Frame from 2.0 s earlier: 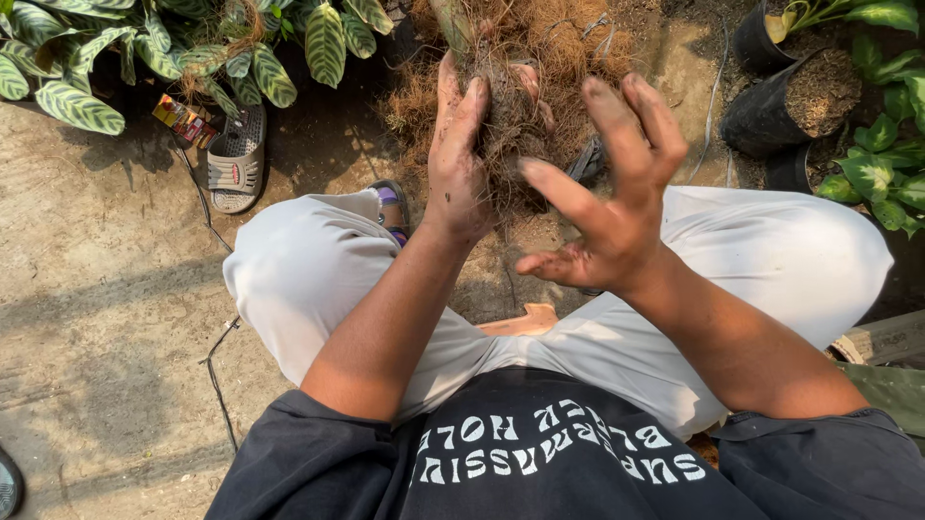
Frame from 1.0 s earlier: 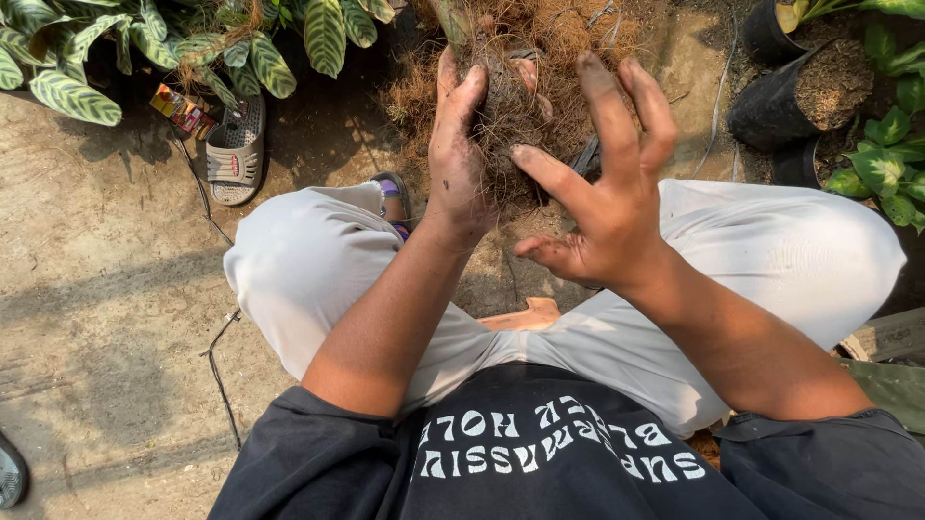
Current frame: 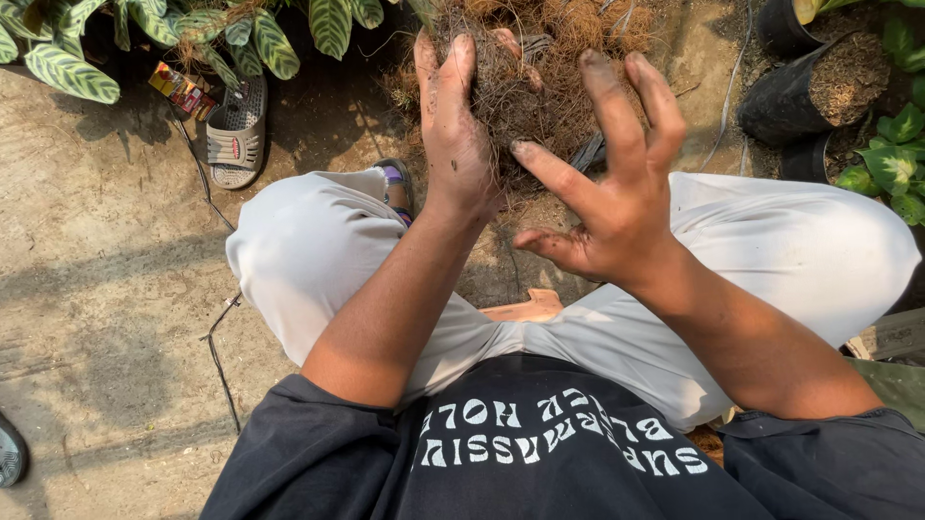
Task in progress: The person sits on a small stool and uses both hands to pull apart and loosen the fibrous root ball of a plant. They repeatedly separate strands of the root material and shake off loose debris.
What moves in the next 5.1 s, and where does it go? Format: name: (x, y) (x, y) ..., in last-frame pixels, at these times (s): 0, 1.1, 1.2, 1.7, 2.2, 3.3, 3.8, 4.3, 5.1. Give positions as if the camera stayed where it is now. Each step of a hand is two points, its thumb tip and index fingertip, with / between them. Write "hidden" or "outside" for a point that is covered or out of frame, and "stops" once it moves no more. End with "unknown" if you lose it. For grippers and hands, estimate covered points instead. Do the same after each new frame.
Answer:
snake plant with fibrous root ball: (499, 98) (489, 103) (494, 105) (486, 103) (492, 106) (503, 103) (497, 95) (515, 91) (520, 94)
left hand: (459, 55)/(456, 15) (436, 47)/(497, 49) (433, 47)/(493, 48) (425, 47)/(491, 49) (431, 47)/(493, 48) (448, 52)/(477, 38) (438, 53)/(503, 30) (529, 71)/(481, 16) (534, 87)/(492, 25)
right hand: (518, 248)/(540, 158) (527, 228)/(552, 143) (529, 240)/(564, 152) (517, 236)/(547, 147) (500, 234)/(525, 130) (505, 234)/(540, 137) (510, 218)/(532, 128) (530, 234)/(575, 146) (539, 215)/(582, 111)

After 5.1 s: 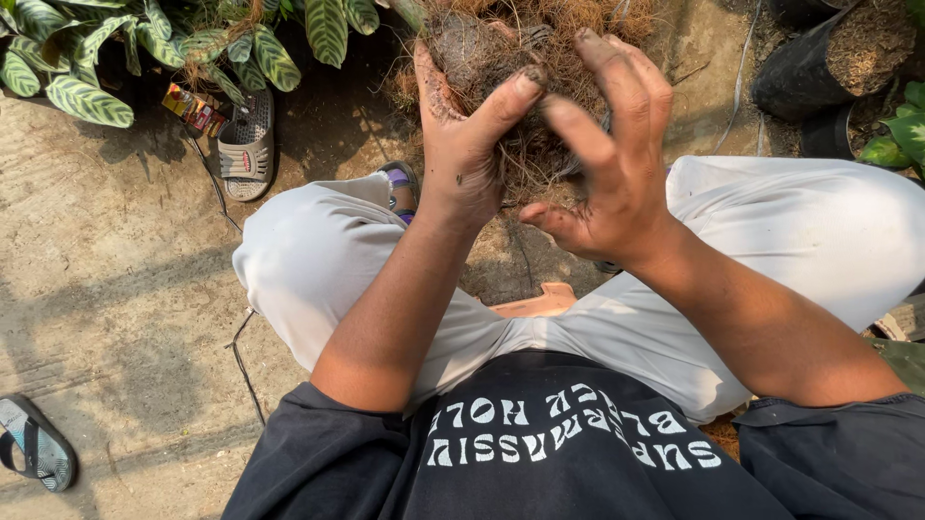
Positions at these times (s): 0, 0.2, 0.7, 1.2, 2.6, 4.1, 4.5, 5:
left hand: (510, 80)/(467, 19) (519, 81)/(480, 22) (500, 74)/(498, 38) (499, 83)/(503, 38) (511, 107)/(505, 36) (512, 117)/(526, 47) (513, 115)/(520, 42) (512, 110)/(531, 46)
right hand: (524, 210)/(559, 101) (530, 209)/(558, 105) (554, 230)/(557, 126) (551, 228)/(559, 129) (559, 216)/(572, 113) (580, 219)/(594, 126) (543, 216)/(557, 121) (547, 215)/(568, 113)

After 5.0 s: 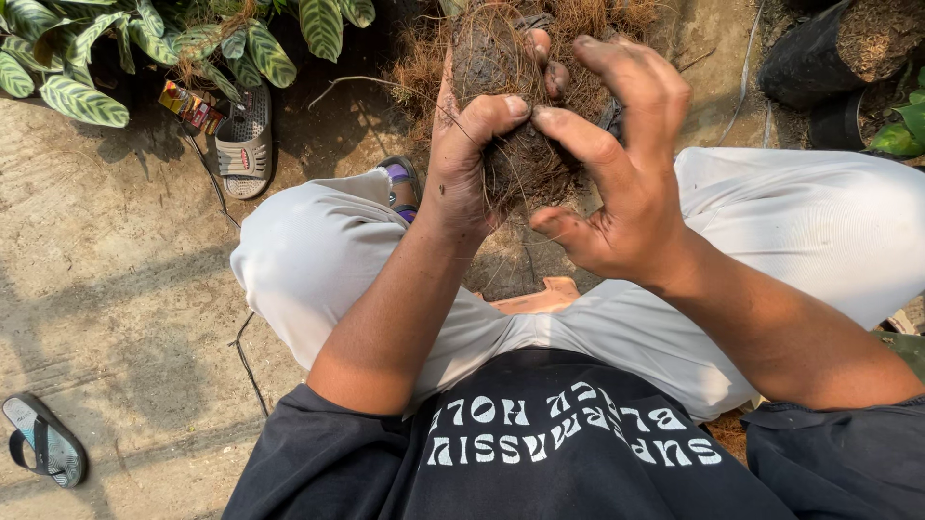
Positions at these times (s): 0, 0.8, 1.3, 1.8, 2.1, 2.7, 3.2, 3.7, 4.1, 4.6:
snake plant with fibrous root ball: (506, 92) (515, 90) (503, 111) (473, 95) (475, 95) (489, 106) (489, 108) (488, 97) stops
left hand: (511, 106)/(530, 40) (521, 60)/(476, 7) (489, 56)/(470, 42) (448, 38)/(463, 49) (434, 35)/(453, 52) (467, 58)/(478, 63) (477, 58)/(484, 68) (476, 50)/(476, 52) (489, 63)/(489, 54) (482, 48)/(485, 51)
right hand: (547, 214)/(567, 108) (550, 135)/(570, 91) (524, 178)/(558, 120) (513, 216)/(539, 144) (502, 208)/(506, 139) (499, 206)/(518, 143) (523, 225)/(533, 140) (514, 217)/(524, 138) (506, 208)/(520, 143) (530, 202)/(559, 133)

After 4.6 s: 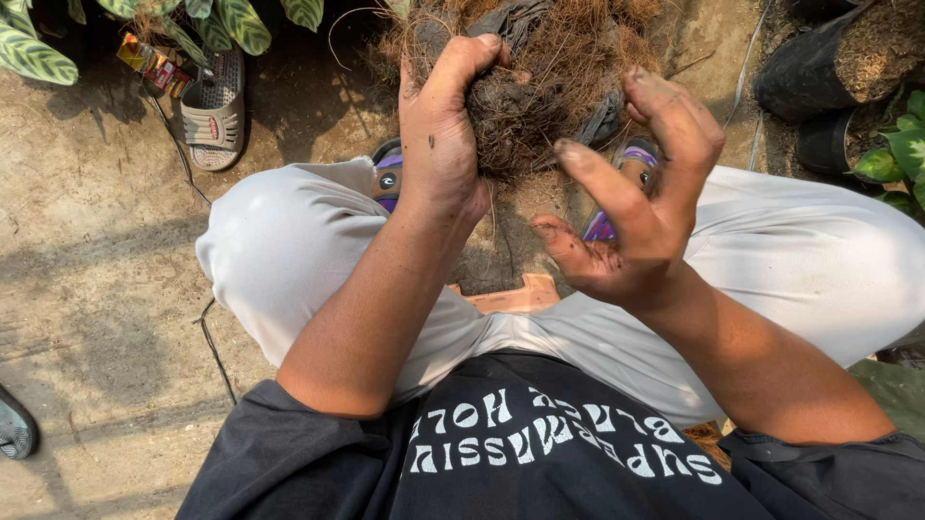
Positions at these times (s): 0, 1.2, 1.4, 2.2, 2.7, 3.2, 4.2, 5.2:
snake plant with fibrous root ball: (497, 101) (515, 119) (521, 121) (511, 117) (512, 118) (518, 122) (518, 111) (550, 123)
left hand: (489, 46)/(491, 49) (511, 67)/(528, 60) (519, 70)/(528, 54) (495, 72)/(481, 53) (497, 78)/(478, 64) (502, 73)/(516, 76) (475, 52)/(496, 40) (495, 86)/(557, 85)
right hand: (527, 219)/(565, 149) (558, 213)/(576, 129) (581, 172)/(603, 112) (542, 175)/(553, 116) (532, 161)/(539, 102) (515, 161)/(538, 111) (520, 161)/(543, 111) (535, 220)/(563, 139)

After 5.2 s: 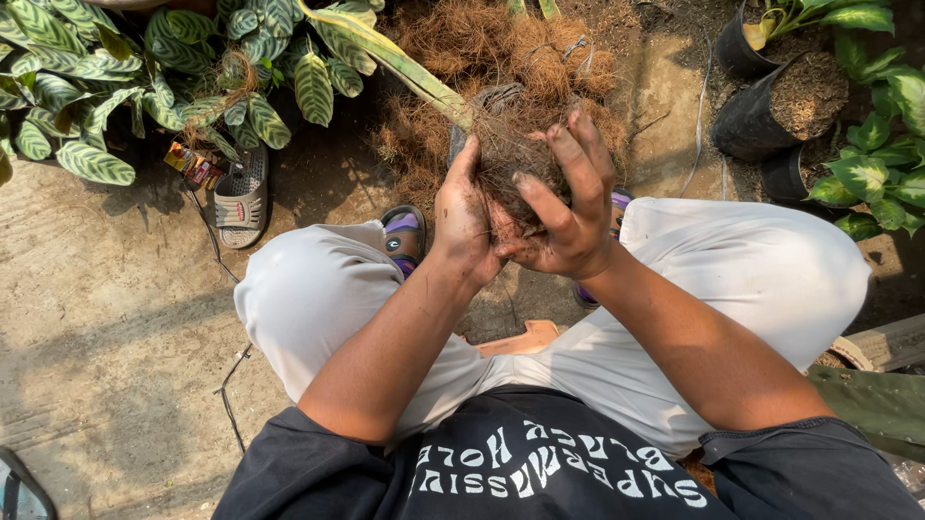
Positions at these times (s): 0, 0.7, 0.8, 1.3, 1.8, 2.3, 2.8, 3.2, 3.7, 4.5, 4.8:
snake plant with fibrous root ball: (512, 168) (511, 167) (507, 169) (520, 167) (513, 167) (508, 172) (492, 174) (519, 168) (517, 162) (544, 167) (538, 173)
left hand: (469, 146)/(519, 140) (490, 147)/(525, 152) (483, 150)/(522, 155) (485, 146)/(522, 143) (481, 159)/(521, 156) (471, 153)/(513, 148) (453, 142)/(496, 135) (502, 162)/(528, 152) (486, 149)/(510, 149) (519, 150)/(523, 133) (514, 149)/(501, 132)
right hand: (503, 239)/(517, 176) (508, 186)/(520, 169) (500, 192)/(514, 170) (500, 215)/(525, 168) (513, 202)/(524, 172) (501, 212)/(512, 171) (494, 281)/(490, 189) (532, 236)/(522, 144) (538, 241)/(544, 146) (666, 243)/(678, 118) (727, 215)/(704, 103)

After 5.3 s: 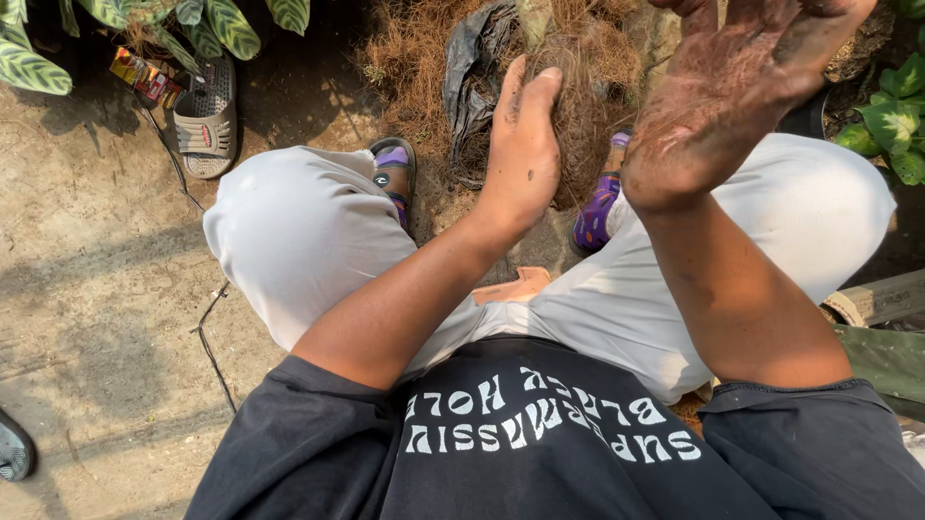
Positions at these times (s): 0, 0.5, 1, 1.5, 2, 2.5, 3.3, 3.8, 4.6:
snake plant with fibrous root ball: (567, 101) (523, 79) (522, 85) (517, 84) (508, 81) (516, 70) (535, 73) (551, 86) (563, 105)
left hand: (549, 73)/(544, 46) (470, 30)/(526, 24) (468, 35)/(525, 30) (454, 32)/(521, 30) (445, 30)/(512, 23) (465, 34)/(492, 13) (486, 32)/(503, 17) (500, 41)/(499, 21) (520, 54)/(523, 10)
right hand: (769, 88)/outside (547, 210)/(583, 128) (543, 233)/(569, 145) (533, 241)/(560, 156) (524, 229)/(552, 156) (524, 191)/(546, 100) (554, 182)/(577, 88) (561, 185)/(604, 91) (579, 184)/(596, 85)

